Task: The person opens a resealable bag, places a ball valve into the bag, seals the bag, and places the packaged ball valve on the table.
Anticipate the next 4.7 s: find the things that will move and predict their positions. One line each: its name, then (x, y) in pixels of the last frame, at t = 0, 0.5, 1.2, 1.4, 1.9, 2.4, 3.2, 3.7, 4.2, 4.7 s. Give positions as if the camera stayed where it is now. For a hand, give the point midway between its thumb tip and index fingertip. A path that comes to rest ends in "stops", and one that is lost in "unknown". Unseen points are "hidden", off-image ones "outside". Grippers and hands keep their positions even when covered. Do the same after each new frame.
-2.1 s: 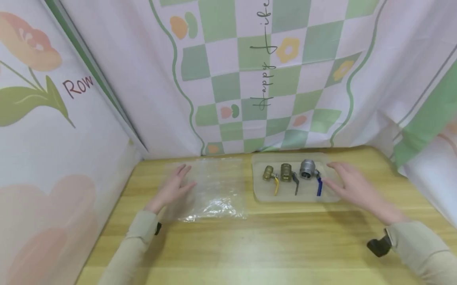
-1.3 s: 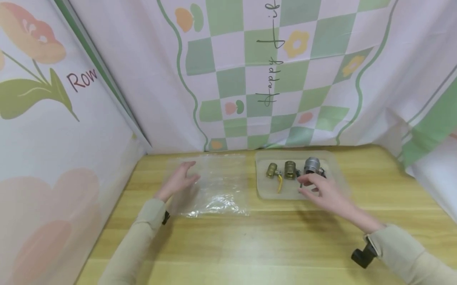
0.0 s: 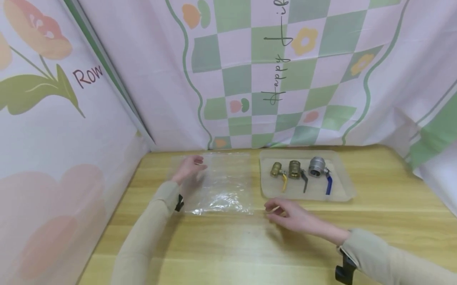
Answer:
clear resealable plastic bag: (228, 183) (228, 183) (228, 183) (228, 183) (228, 183) (228, 186) (230, 191) (232, 192) (230, 193) (228, 191)
left hand: (214, 163) (216, 160) (216, 159) (216, 159) (218, 161) (217, 164) (222, 165) (225, 169) (219, 166) (217, 158)
right hand: (275, 212) (268, 211) (266, 206) (266, 206) (265, 207) (264, 209) (264, 212) (265, 214) (263, 216) (263, 219)

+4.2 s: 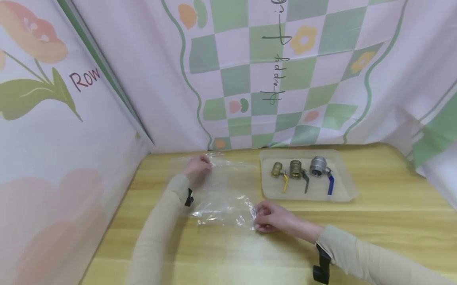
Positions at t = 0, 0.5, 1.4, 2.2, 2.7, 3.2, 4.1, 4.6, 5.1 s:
clear resealable plastic bag: (231, 194) (228, 192) (239, 213) (258, 237) (258, 241) (258, 242) (258, 252) (260, 251) (264, 250)
left hand: (220, 166) (217, 159) (224, 173) (237, 186) (242, 193) (249, 197) (254, 206) (254, 207) (257, 204)
right hand: (264, 216) (264, 219) (276, 224) (290, 189) (292, 188) (290, 190) (290, 204) (289, 206) (292, 196)

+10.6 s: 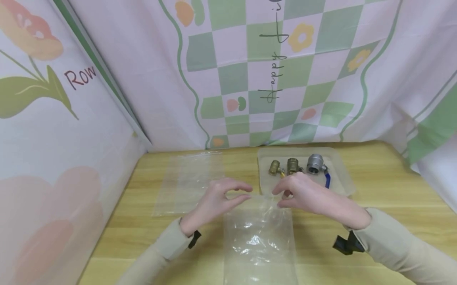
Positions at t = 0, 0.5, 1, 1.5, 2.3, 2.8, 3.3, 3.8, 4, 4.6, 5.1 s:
left hand: (260, 194) (271, 201) (268, 201) (267, 203) (261, 202) (259, 197) (257, 202) (252, 195) (251, 197) (250, 200) (253, 203)

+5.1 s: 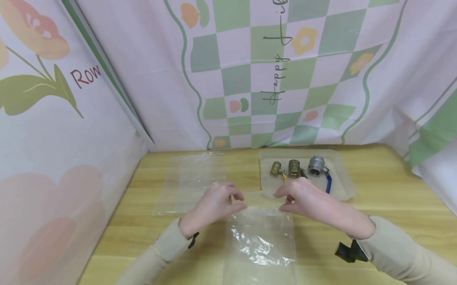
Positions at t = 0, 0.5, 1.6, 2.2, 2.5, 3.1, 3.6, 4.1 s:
right hand: (285, 204) (287, 200) (290, 198) (309, 176) (320, 172) (329, 164) (331, 164) (331, 168)

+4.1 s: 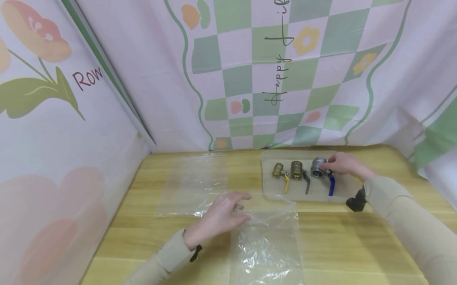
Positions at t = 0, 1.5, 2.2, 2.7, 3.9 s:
right hand: (334, 169) (329, 169) (326, 169) (324, 170) (323, 163)

